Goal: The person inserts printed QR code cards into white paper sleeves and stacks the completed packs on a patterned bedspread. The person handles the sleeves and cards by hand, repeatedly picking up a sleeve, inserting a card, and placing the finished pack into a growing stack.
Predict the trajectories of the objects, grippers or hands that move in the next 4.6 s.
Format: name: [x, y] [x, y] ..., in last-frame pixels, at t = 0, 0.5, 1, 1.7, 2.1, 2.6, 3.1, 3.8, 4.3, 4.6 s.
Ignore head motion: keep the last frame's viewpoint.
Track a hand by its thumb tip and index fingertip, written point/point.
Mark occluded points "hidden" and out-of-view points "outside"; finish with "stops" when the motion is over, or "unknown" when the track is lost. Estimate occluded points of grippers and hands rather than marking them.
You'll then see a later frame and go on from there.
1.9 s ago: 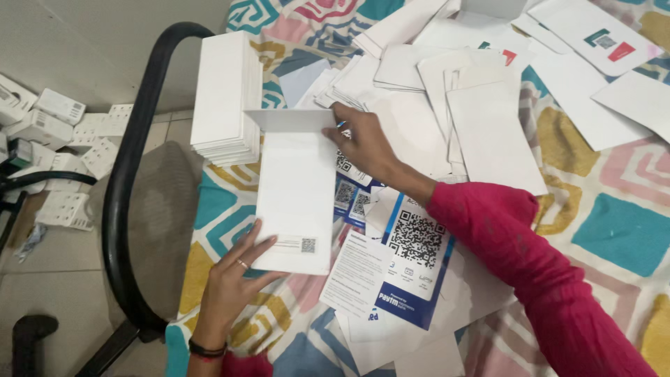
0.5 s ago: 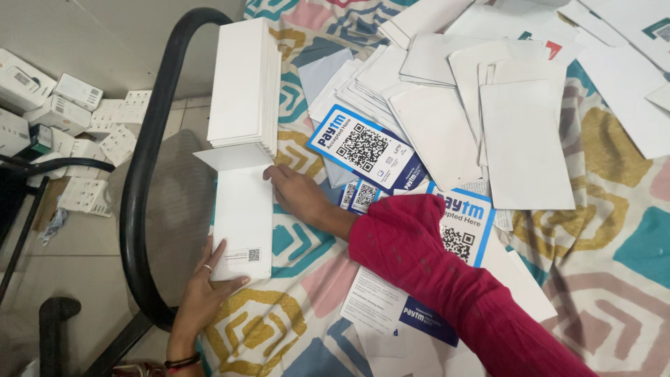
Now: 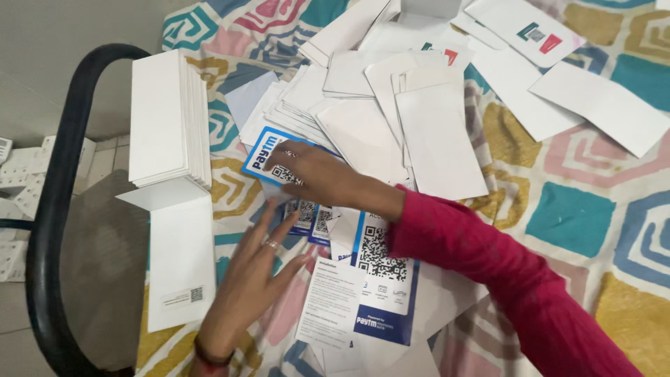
large blue Paytm QR card: [385, 267] [385, 267] [385, 267] [385, 267] [362, 248] [424, 144] [427, 151] [440, 130] [461, 119] [454, 117]
long plain white sleeve: hidden [437, 275] [437, 275] [437, 275] [437, 275] [437, 275] [437, 275] [423, 269] [504, 239] [388, 227]
wide white paper sheet: hidden hidden hidden hidden hidden [367, 195] [367, 195] [379, 179] [409, 147] [427, 155]
white printed instruction leaflet: [332, 302] [332, 302] [332, 302] [332, 302] [332, 302] [332, 302] [359, 239] [395, 215] stops
bunch of off-white paper sleeves: [434, 126] [402, 120] [402, 121] [384, 91] stops
left hand: [302, 261]/[290, 219] [375, 191]/[365, 165] [368, 190]/[363, 165] [324, 184]/[338, 164] [327, 173]/[334, 160] [328, 170]/[327, 153] [364, 289]/[348, 230] [396, 340]/[402, 285] [371, 296]/[373, 274] [338, 241]/[327, 217]
right hand: [289, 191]/[270, 167] [388, 192]/[392, 154] [393, 188]/[390, 151] [386, 264]/[375, 195] [386, 231]/[377, 208] [452, 129]/[461, 106] [400, 244]/[379, 197] [430, 183]/[422, 162] [459, 143]/[459, 134] [466, 136]/[461, 128]

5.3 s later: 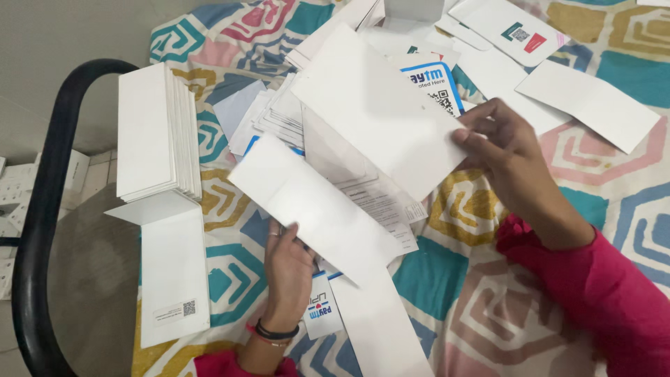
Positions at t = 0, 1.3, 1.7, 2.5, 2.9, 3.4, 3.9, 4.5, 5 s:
large blue Paytm QR card: [438, 99] [438, 99] [438, 99] [438, 99] [438, 99] [438, 99] [438, 99] [438, 99] [433, 115]
long plain white sleeve: [314, 209] [222, 161] [192, 143] [142, 62] [118, 113] [130, 122] [142, 122] stops
wide white paper sheet: [379, 110] [486, 129] [486, 129] [486, 129] [486, 129] [486, 129] [486, 129] [486, 129] [497, 129]
off-white sleeve with middle crease: hidden hidden hidden hidden hidden hidden hidden [353, 161] [334, 192]
left hand: [295, 222]/[291, 200] [192, 204]/[171, 177] [173, 166]/[141, 145] [178, 174]/[121, 178] [186, 179]/[130, 178] [187, 178]/[126, 176] [263, 150]/[203, 132] [356, 170]/[326, 142] [327, 164]/[349, 138]
right hand: [461, 133]/[464, 127] [358, 175]/[336, 149] [360, 137]/[364, 130] [202, 105]/[208, 74] [168, 159]/[180, 134] [174, 171]/[187, 130] [366, 191]/[362, 158] [403, 166]/[405, 157] [415, 133]/[432, 109]

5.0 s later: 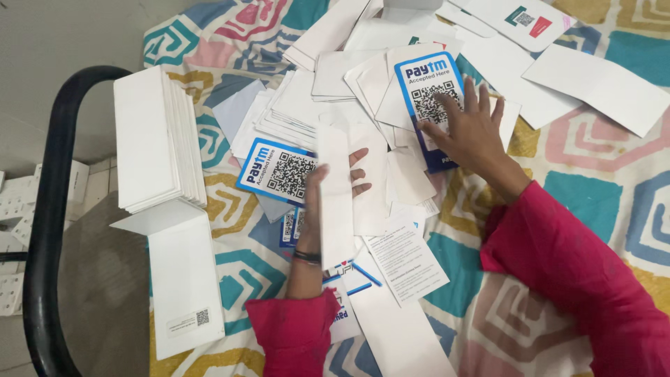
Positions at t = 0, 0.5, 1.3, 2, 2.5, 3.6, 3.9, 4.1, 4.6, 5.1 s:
large blue Paytm QR card: [437, 108] [391, 167] [398, 167] stops
wide white paper sheet: [505, 120] [446, 149] [453, 160] stops
off-white sleeve with middle crease: [337, 194] [303, 189] [320, 183] [323, 181] [323, 186] [165, 193] [96, 221] [96, 265] [37, 336] [57, 295]
long plain white sleeve: [518, 82] [518, 82] [489, 84] [496, 120] [496, 121] [258, 165] [194, 178] [191, 150] [138, 127] [126, 140]
slightly bent white sleeve: [597, 88] [597, 88] [574, 106] [556, 99] stops
left hand: [328, 166]/[350, 136] [268, 167]/[305, 143] [295, 161]/[310, 151] [297, 159]/[311, 148] [297, 160]/[310, 149] [239, 164]/[200, 150] [136, 211]/[130, 193] [32, 318]/[39, 278] outside outside
right hand: [418, 127]/[434, 101] [404, 184]/[406, 158] [483, 118]/[493, 118] [489, 145]/[527, 104] [485, 123]/[505, 112] [338, 210]/[340, 200] [305, 230]/[294, 174] [277, 209]/[266, 160] [160, 164]/[173, 118] [142, 179]/[148, 161]

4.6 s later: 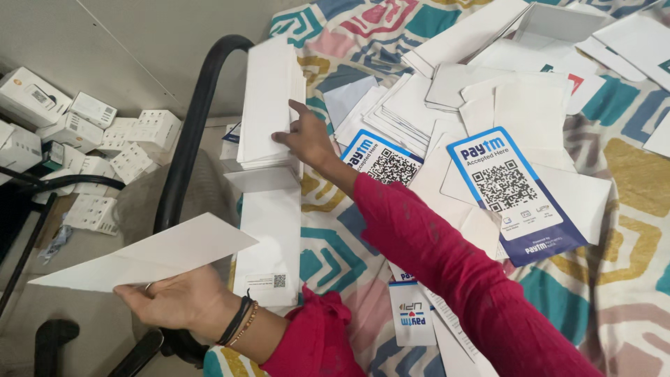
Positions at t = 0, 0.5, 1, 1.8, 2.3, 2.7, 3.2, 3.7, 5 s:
large blue Paytm QR card: [510, 193] [510, 193] [510, 193] [510, 193] [510, 193] [503, 194] [493, 203] [504, 250] [519, 229]
off-white sleeve with middle crease: [157, 257] [184, 227] [249, 92] [261, 104] [263, 101] [270, 109] stops
long plain white sleeve: [268, 101] [268, 109] [271, 64] hidden hidden hidden hidden hidden hidden
bunch of off-white paper sleeves: [521, 110] [521, 110] [521, 110] [521, 110] [521, 110] [521, 110] [524, 114] [424, 174] [466, 212]
left hand: [112, 286]/[111, 252] [137, 254]/[140, 221] [219, 143]/[174, 131] [240, 90]/[232, 86] [246, 84]/[232, 69] [402, 144]/[405, 116] [481, 221]/[473, 188] [466, 218]/[436, 183] [452, 221]/[444, 208]
right hand: [276, 137]/[295, 99] [271, 146]/[274, 131] [283, 118]/[288, 107] [279, 100]/[293, 90] [264, 101]/[292, 89] [460, 172]/[467, 139] [515, 180]/[523, 152] [467, 208]/[454, 191] [500, 176]/[509, 148]

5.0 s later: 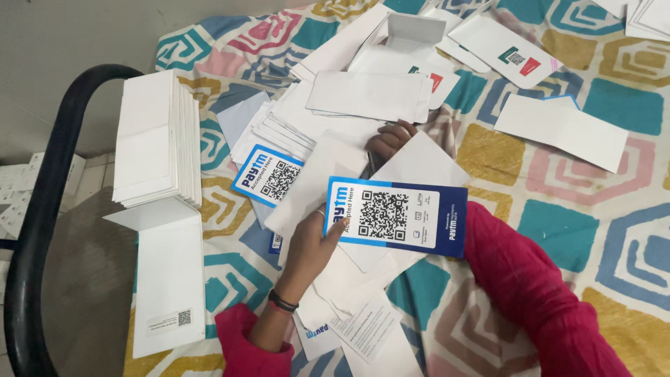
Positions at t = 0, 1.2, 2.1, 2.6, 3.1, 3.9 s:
large blue Paytm QR card: [396, 217] [397, 265] stops
white envelope with green and red logo: [410, 69] [399, 81] [414, 159] [348, 184] [242, 289] [168, 292]
white envelope with green and red logo: hidden hidden [442, 171] [319, 168] stops
bunch of off-white paper sleeves: [351, 209] [341, 289] stops
left hand: [346, 219]/[340, 208] [349, 220]/[333, 190] [328, 212]/[297, 185] [353, 231]/[328, 192] [229, 300]/[205, 259] [209, 295]/[157, 279]
right hand: [377, 171]/[377, 146] [383, 83]/[381, 75] [443, 103]/[443, 93] [376, 148]/[386, 145] [320, 187]/[329, 163] [330, 158]/[334, 138]

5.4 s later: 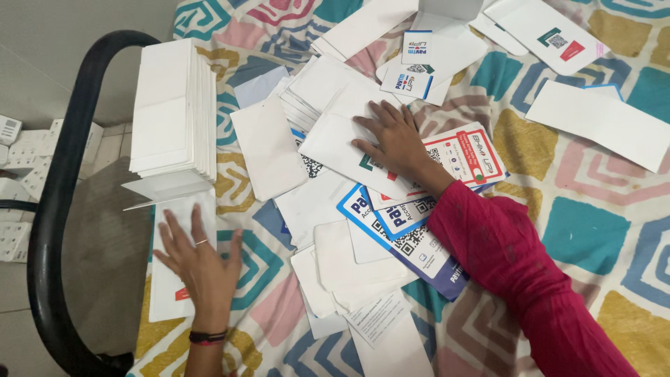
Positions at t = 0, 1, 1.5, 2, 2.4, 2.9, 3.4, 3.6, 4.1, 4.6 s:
large blue Paytm QR card: [410, 243] [420, 244] [436, 239] [438, 248] stops
white envelope with green and red logo: [351, 141] [351, 141] [373, 163] [351, 157] [302, 144] [306, 148] [332, 185] stops
red Airtel QR card: [445, 164] [445, 164] [474, 187] [433, 212] [426, 206] [478, 172] [462, 205] stops
bunch of blue Paytm QR cards: [414, 209] [414, 209] [467, 149] [463, 161] [416, 165] [426, 203] [418, 167] stops
white printed instruction leaflet: [376, 315] [384, 279] hidden hidden hidden hidden hidden hidden hidden hidden
bunch of off-white paper sleeves: [351, 264] [333, 242] [318, 210] [313, 205] [313, 205] [313, 205] hidden hidden hidden hidden
left hand: [243, 233]/[196, 205] [403, 317]/[416, 246] [392, 239]/[393, 192] [336, 201]/[341, 181] [268, 186]/[280, 172] [277, 188]/[291, 173] [330, 203]/[338, 182] [357, 209]/[352, 180] stops
right hand: [356, 144]/[357, 120] [362, 144]/[361, 119] [398, 191]/[400, 152] [435, 178]/[429, 135] [391, 221]/[391, 169] [427, 171]/[431, 142] [446, 170]/[439, 146] [493, 93]/[511, 58] [479, 102]/[503, 81] [530, 77]/[566, 53]

